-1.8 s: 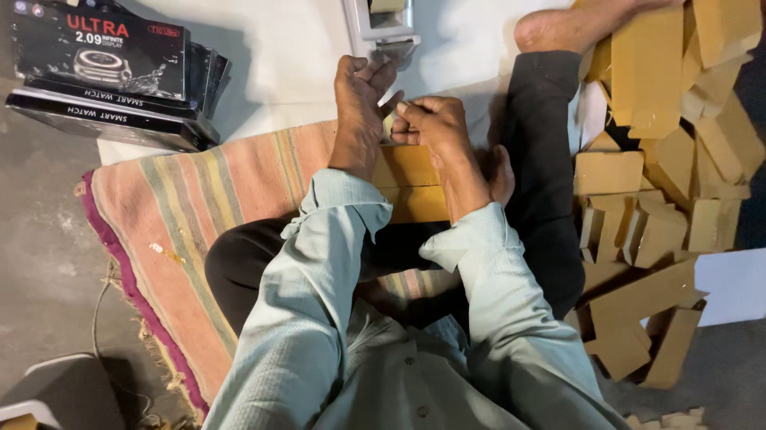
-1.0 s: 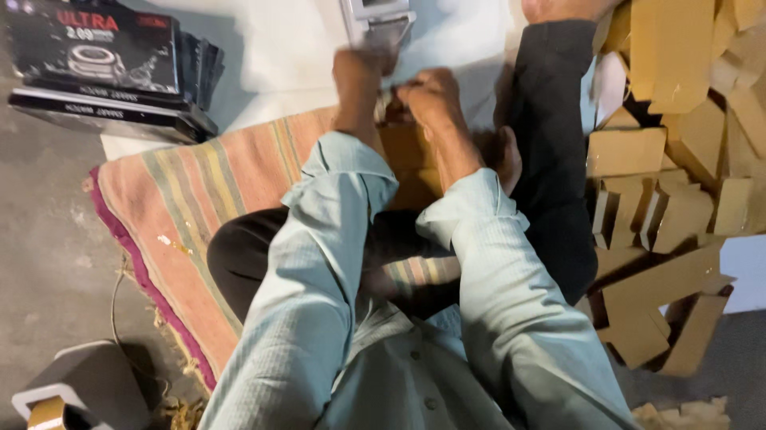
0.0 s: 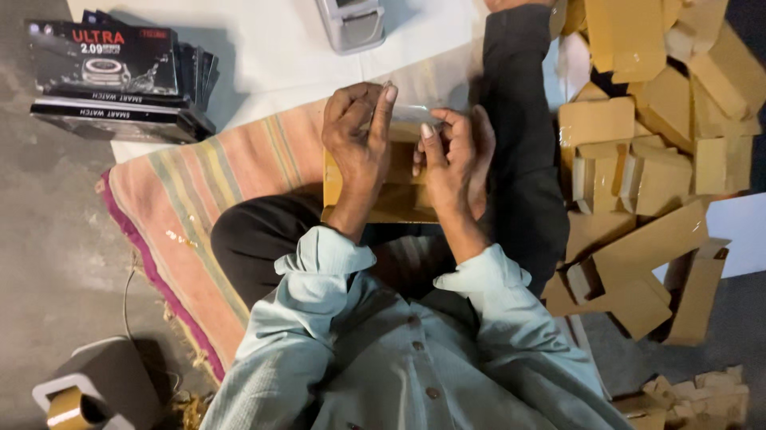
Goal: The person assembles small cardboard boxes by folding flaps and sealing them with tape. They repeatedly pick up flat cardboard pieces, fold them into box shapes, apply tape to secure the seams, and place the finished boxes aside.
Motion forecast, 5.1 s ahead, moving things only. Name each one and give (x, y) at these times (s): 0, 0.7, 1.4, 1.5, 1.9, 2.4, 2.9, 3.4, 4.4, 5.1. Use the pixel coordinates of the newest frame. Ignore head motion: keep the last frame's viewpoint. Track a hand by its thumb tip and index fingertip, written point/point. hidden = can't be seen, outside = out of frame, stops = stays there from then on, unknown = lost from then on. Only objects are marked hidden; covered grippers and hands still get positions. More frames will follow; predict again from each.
brown cardboard box: (393, 177) (385, 155) (388, 153) (386, 153) (390, 154) (391, 158) (392, 156) (396, 156) (395, 153) (386, 152)
strip of clear tape: (410, 113) (387, 146) (401, 151) (396, 150) (397, 152) (397, 153) (395, 151) (401, 152) (395, 152) (385, 152)
left hand: (391, 90)/(384, 93) (359, 134)/(358, 130) (374, 145)/(369, 138) (373, 146)/(368, 139) (374, 149)/(367, 140) (378, 152)/(370, 142) (378, 152)/(352, 139) (378, 165)/(388, 135) (359, 182)/(343, 125) (364, 191)/(345, 125)
right hand: (419, 129)/(424, 115) (408, 157)/(416, 129) (419, 155)/(431, 138) (419, 154)/(433, 143) (416, 153)/(435, 145) (421, 152)/(439, 151) (419, 151)/(437, 145) (422, 153)/(441, 142) (358, 224)/(390, 143) (379, 177)/(409, 113)

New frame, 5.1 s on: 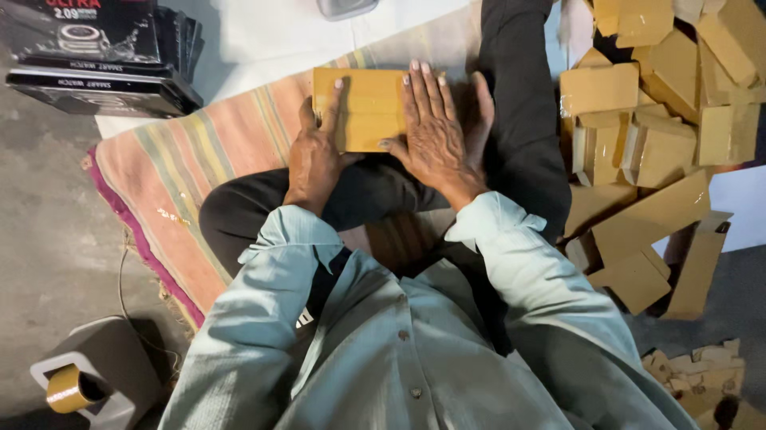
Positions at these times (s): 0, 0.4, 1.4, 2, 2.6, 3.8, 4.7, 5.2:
brown cardboard box: (377, 111) (382, 99) (441, 175) outside hidden hidden hidden hidden
long narrow cardboard carton: (646, 217) (646, 217) (646, 217) (646, 217) (646, 217) (646, 217) (699, 163) outside
left hand: (356, 154)/(333, 80) (349, 143)/(334, 75) (385, 256)/(378, 185) (204, 71)/(209, 44) outside (396, 217)/(397, 216) stops
right hand: (371, 138)/(402, 67) (354, 142)/(376, 71) (489, 89)/(473, 95) (532, 152)/(552, 127) (543, 158)/(572, 140) (508, 224)/(508, 210) (701, 183)/(712, 165) (745, 156)/outside

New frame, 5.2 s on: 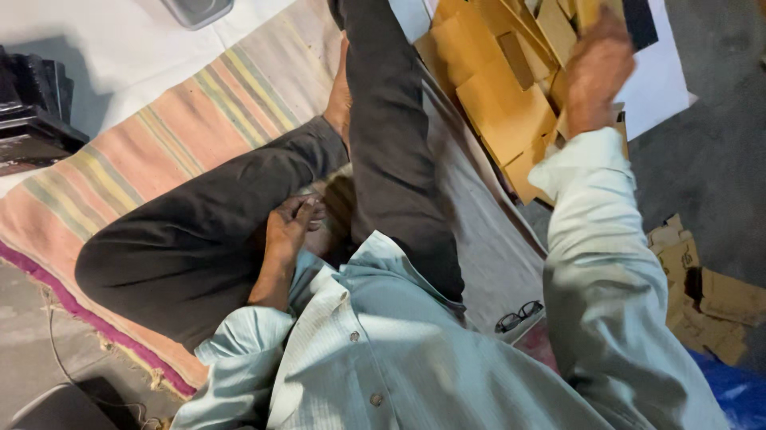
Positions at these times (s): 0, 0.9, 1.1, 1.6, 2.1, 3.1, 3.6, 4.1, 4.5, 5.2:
brown cardboard box: (500, 105) (475, 50) (478, 46) (503, 30) outside (292, 222) (277, 223) (289, 227) stops
stack of flattened cardboard boxes: hidden hidden hidden (463, 16) (466, 18) (471, 21) (449, 19) (428, 17) (439, 29) (439, 29)
left hand: (311, 201)/(317, 199) (318, 208)/(318, 209) (321, 212)/(320, 208) (326, 200)/(328, 201) (309, 179)/(320, 181) (214, 241)/(255, 201) (173, 248)/(228, 196) (190, 263)/(237, 211) (204, 241)/(244, 215) (194, 243)/(239, 193)
right hand: (598, 29)/(610, 3) (471, 60)/(453, 13) (477, 46)/(452, 32) unknown

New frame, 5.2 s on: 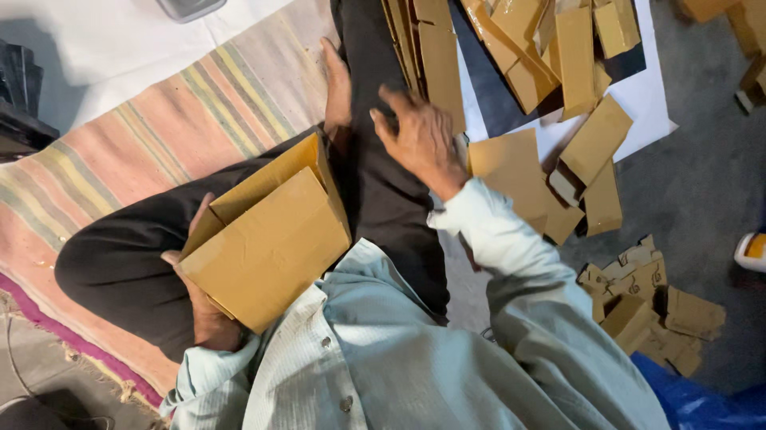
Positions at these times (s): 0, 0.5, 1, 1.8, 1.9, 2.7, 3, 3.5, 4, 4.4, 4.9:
brown cardboard box: (266, 233) (262, 230) (262, 224) (237, 238) (255, 215) (213, 98) (212, 98) (207, 99) (227, 100) (231, 110) (226, 106)
small taped cardboard carton: (524, 66) (515, 41) (526, 30) (465, 36) stops
left hand: (159, 251)/(212, 199) (161, 247)/(216, 214) (160, 237)/(220, 206) (187, 267)/(163, 205) (207, 272)/(150, 188) (223, 146)/(75, 78) (220, 142)/(86, 77) (170, 123)/(97, 95) (152, 128)/(138, 115) (175, 156)/(131, 109) (186, 123)/(165, 107)
right hand: (387, 108)/(397, 86) (512, 91)/(527, 81) (496, 94)/(500, 99) (320, 175)/(306, 150) (327, 152)/(315, 127) (266, 103)/(277, 45) (248, 107)/(268, 41) (244, 97)/(255, 33) (276, 86)/(281, 58) (273, 142)/(282, 55) (261, 103)/(271, 43)

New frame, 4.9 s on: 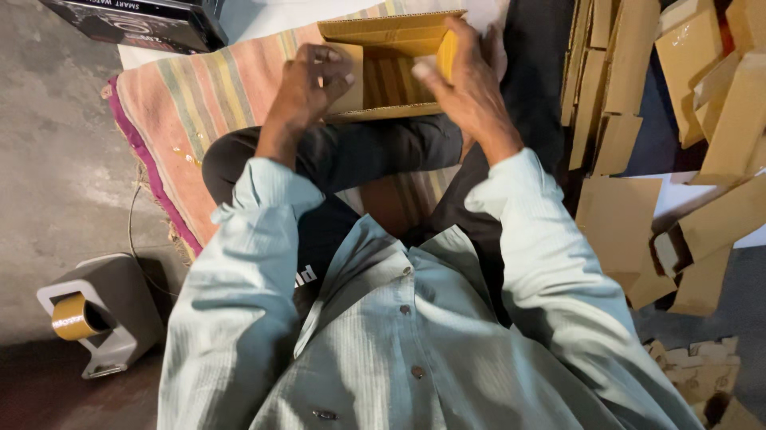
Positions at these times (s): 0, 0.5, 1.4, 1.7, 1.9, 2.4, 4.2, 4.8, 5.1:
left hand: (354, 73)/(338, 52) (350, 68)/(295, 11) (338, 41)/(346, 25) (345, 66)/(330, 51) (354, 77)/(323, 36) (373, 45)/(337, 9) outside outside outside
right hand: (425, 74)/(459, 17) (464, 53)/(465, 41) (427, 69)/(456, 43) (457, 56)/(468, 37) (470, 54)/(472, 33) (441, 49)/(459, 26) unknown

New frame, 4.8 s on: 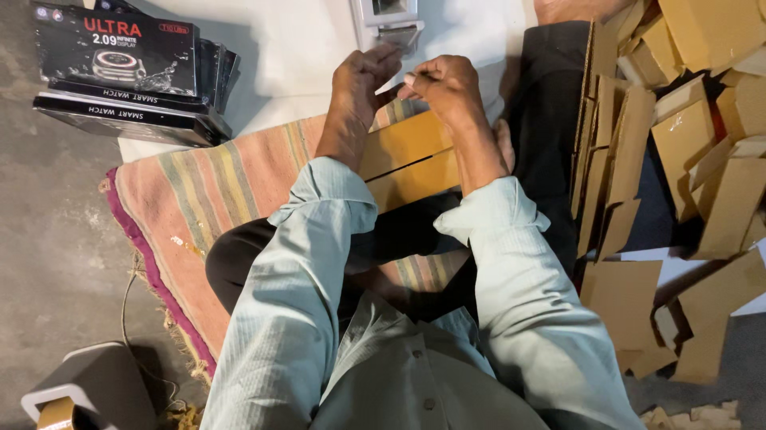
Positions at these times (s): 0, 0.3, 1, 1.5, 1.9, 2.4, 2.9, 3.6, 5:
brown cardboard box: (409, 161) (409, 161) (409, 161) (409, 161) (409, 161) (404, 144) (395, 150) (396, 147) (400, 153)
strip of clear tape: (401, 62) (396, 67) (399, 62) (421, 55) (451, 80) (422, 181) (410, 158) stops
left hand: (369, 59)/(394, 41) (362, 45)/(389, 42) (398, 44)/(389, 63) (413, 34)/(407, 48) (444, 74)/(450, 52) (401, 178)/(396, 156) (392, 171)/(384, 153) (397, 172)/(384, 156) (387, 172)/(358, 155)
right hand: (409, 76)/(411, 72) (404, 82)/(406, 85) (403, 85)/(417, 87) (426, 69)/(426, 72) (457, 87)/(456, 83) (444, 172)/(440, 163) (431, 148)/(433, 132) (427, 153)/(433, 131) unknown

